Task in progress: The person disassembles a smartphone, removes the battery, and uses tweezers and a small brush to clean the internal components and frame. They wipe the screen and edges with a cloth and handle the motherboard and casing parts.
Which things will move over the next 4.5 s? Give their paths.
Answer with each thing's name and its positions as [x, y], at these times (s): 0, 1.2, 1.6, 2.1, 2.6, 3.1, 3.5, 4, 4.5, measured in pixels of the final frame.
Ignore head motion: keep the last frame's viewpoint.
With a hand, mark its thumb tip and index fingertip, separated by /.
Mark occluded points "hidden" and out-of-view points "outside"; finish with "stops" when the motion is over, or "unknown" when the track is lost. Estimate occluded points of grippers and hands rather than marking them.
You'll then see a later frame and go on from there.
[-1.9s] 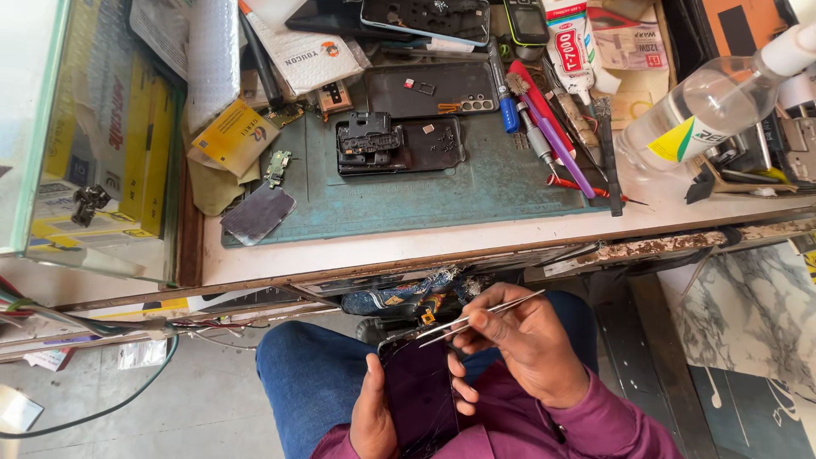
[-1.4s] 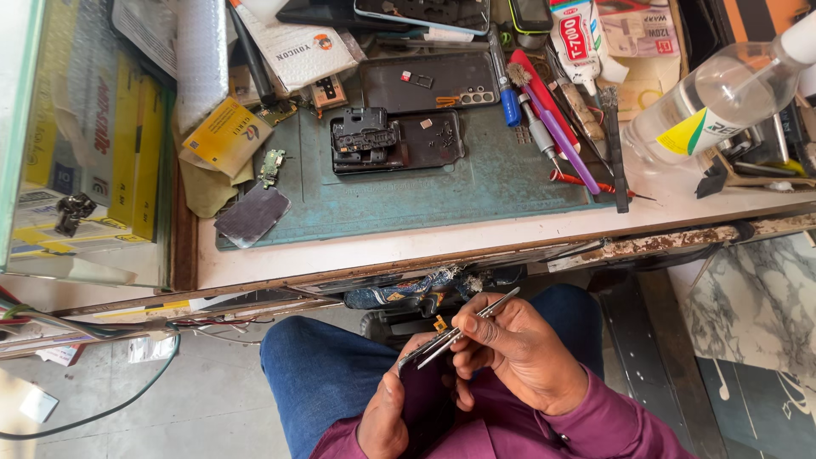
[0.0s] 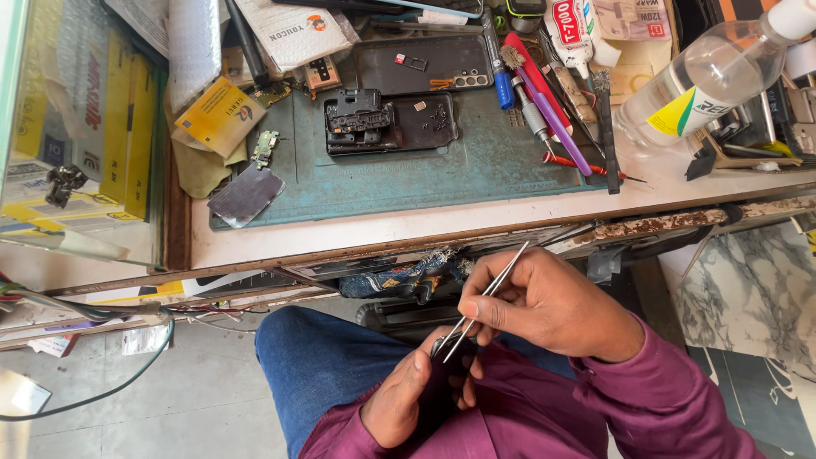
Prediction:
smartphone with cracked black screen: [442, 380] [452, 379] [456, 380] [456, 378] [464, 377] [470, 377] [466, 370] [459, 372] [453, 362]
metal tweezers: [483, 300] [493, 298] [476, 291] [514, 309] [503, 299] [497, 297] [531, 313] [586, 306] [526, 338]
left hand: [418, 348]/[479, 341] [435, 346]/[487, 337] [439, 347]/[489, 342] [439, 346]/[487, 332] [446, 351]/[487, 341] [458, 359]/[495, 350] [454, 360]/[490, 347] [494, 417]/[458, 321] [498, 403]/[445, 310]
right hand: [470, 308]/[469, 314] [470, 312]/[483, 318] [458, 307]/[475, 312] [494, 319]/[494, 322] [487, 316]/[497, 321] [486, 313]/[494, 319] [515, 325]/[510, 331] [568, 310]/[551, 329] [504, 367]/[489, 351]

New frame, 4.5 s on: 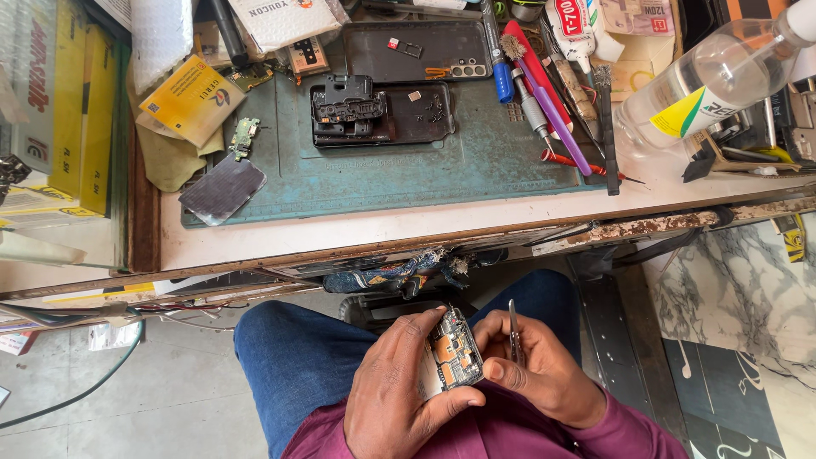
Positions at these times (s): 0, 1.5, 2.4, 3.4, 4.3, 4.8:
smartphone with cracked black screen: [442, 363] [342, 333] [395, 333] [408, 357] [336, 352] [338, 369]
metal tweezers: [515, 338] [493, 330] [493, 309] [464, 324] [454, 366] [460, 363]
left hand: [488, 405]/[434, 309] [293, 303]/[342, 272] [441, 344]/[366, 271] [399, 310]/[378, 274] [252, 310]/[332, 274] [240, 327]/[335, 264]
right hand: [493, 367]/[477, 349] [511, 318]/[466, 332] [448, 329]/[449, 303] [421, 344]/[427, 311] [410, 390]/[416, 368] [424, 375]/[422, 361]

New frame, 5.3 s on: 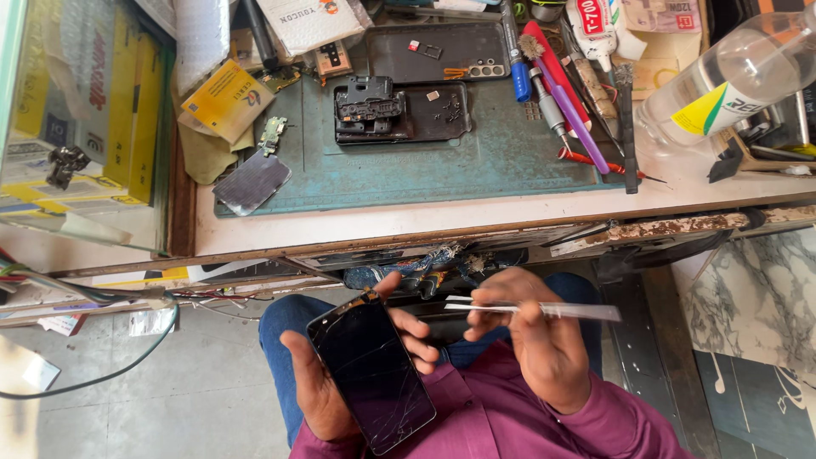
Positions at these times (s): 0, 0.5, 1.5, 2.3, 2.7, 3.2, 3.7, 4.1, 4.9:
smartphone with cracked black screen: [371, 372] [370, 388] [384, 404] [388, 403] [387, 405] [384, 411] [372, 402] [354, 379] [339, 374]
metal tweezers: [533, 309] [477, 308] [476, 296] [466, 293] [460, 301] [450, 305] [489, 279] [536, 170] [529, 159]
flat pry tool with tape-wrapped handle: [594, 89] [594, 89] [594, 89] [594, 89] [594, 89] [594, 89] [594, 89] [594, 89] [543, 209]
left hand: [283, 331]/[390, 279] [301, 325]/[410, 307] [326, 331]/[437, 344] [330, 330]/[440, 357] [329, 334]/[442, 367] [334, 334]/[430, 373] [310, 341]/[407, 371] [277, 332]/[378, 338] [249, 319]/[346, 313]
right hand: [529, 316]/[484, 297] [444, 320]/[432, 309] [452, 327]/[456, 307] [447, 323]/[451, 306] [446, 326]/[449, 311] [441, 327]/[440, 312] [467, 292]/[465, 290] [516, 177]/[536, 157] [600, 103]/[607, 83]

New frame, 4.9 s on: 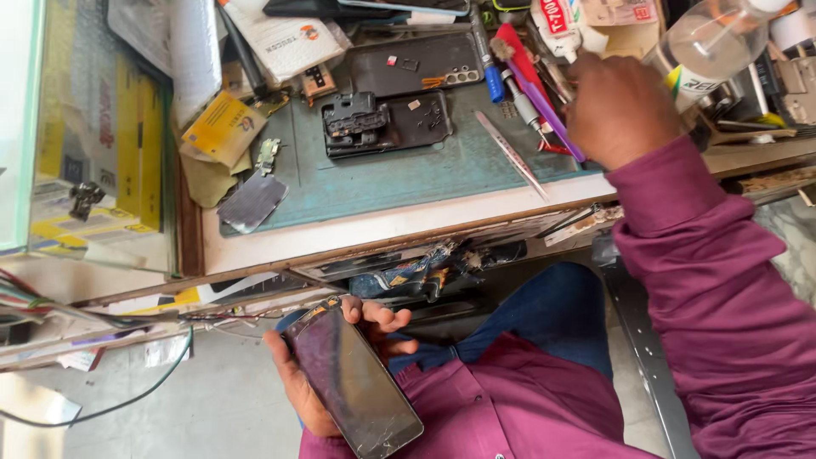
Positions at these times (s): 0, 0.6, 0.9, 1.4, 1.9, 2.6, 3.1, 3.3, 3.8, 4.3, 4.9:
smartphone with cracked black screen: [352, 379] [370, 375] [385, 376] [387, 376] [397, 384] [418, 401] [419, 401] [417, 402] [412, 400] [409, 387] [411, 374]
flat pry tool with tape-wrapped handle: [529, 200] [497, 297] [468, 314] [470, 337] [471, 321] [502, 364] [499, 372] [506, 393] [499, 388] [496, 376] [494, 363]
left hand: [261, 333]/[353, 319] [277, 343]/[379, 322] [295, 354]/[397, 321] [297, 353]/[402, 319] [313, 350]/[412, 335] [345, 357]/[439, 351] [346, 351]/[442, 346] [348, 352]/[443, 348] [336, 351]/[429, 343] [327, 343]/[416, 325] [334, 326]/[414, 311]
right hand: [577, 96]/[582, 76] [480, 312]/[479, 291] [451, 331]/[448, 309] [441, 343]/[441, 322] [444, 336]/[433, 327] [473, 374]/[466, 368] [475, 390]/[463, 392] [482, 410]/[473, 411] [478, 409]/[472, 414] [479, 392]/[467, 398] [475, 382]/[465, 382]

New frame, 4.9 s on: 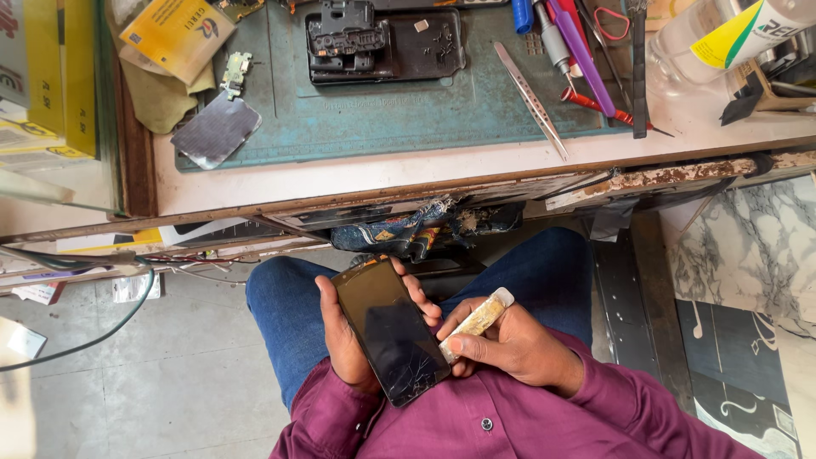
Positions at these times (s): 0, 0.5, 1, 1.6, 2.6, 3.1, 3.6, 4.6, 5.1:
smartphone with cracked black screen: [391, 330] [376, 332] [167, 324] outside outside outside outside outside outside
flat pry tool with tape-wrapped handle: [477, 324] [474, 317] [423, 256] [421, 249] [284, 108] [234, 82] [190, 53] outside outside
left hand: [312, 278]/[399, 267] [292, 282]/[377, 265] outside/[118, 242] outside outside outside unknown
right hand: [456, 341]/[445, 340] [457, 328]/[442, 324] [418, 253]/[390, 247] [409, 253]/[388, 244] [283, 122]/[258, 105] [230, 101]/[211, 75] [214, 96]/[214, 94] outside outside

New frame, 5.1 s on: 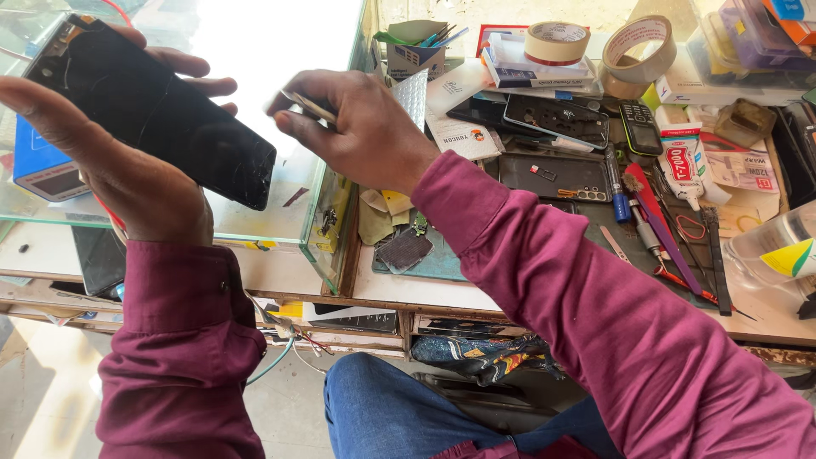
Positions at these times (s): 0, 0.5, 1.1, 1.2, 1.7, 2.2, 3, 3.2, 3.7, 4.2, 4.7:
smartphone with cracked black screen: [150, 115] [154, 108] [169, 108] [168, 107] [175, 102] [183, 102] [166, 108] [160, 109] [176, 109] [209, 111] [221, 105]
flat pry tool with tape-wrapped handle: [310, 107] [262, 119] [266, 110] [262, 112] [266, 114] [279, 107] [361, 62] [377, 58] [260, 75] [253, 81] [272, 65]
left hand: [24, 149]/[138, 56] [30, 154]/[136, 57] [123, 102]/[20, 56] [117, 99]/[26, 35] [133, 104]/[20, 72] [141, 104]/[46, 68] [95, 98]/outside [95, 97]/outside [105, 107]/[60, 42] [175, 123]/[146, 20] [217, 123]/[181, 16]
right hand: [278, 124]/[277, 116] [224, 210]/[243, 107] [238, 206]/[255, 105] [234, 206]/[246, 103] [235, 198]/[246, 99] [241, 132]/[244, 112] [323, 59]/[306, 98] [342, 62]/[331, 111] [198, 133]/[201, 43] [226, 120]/[154, 27] [234, 122]/[201, 46]

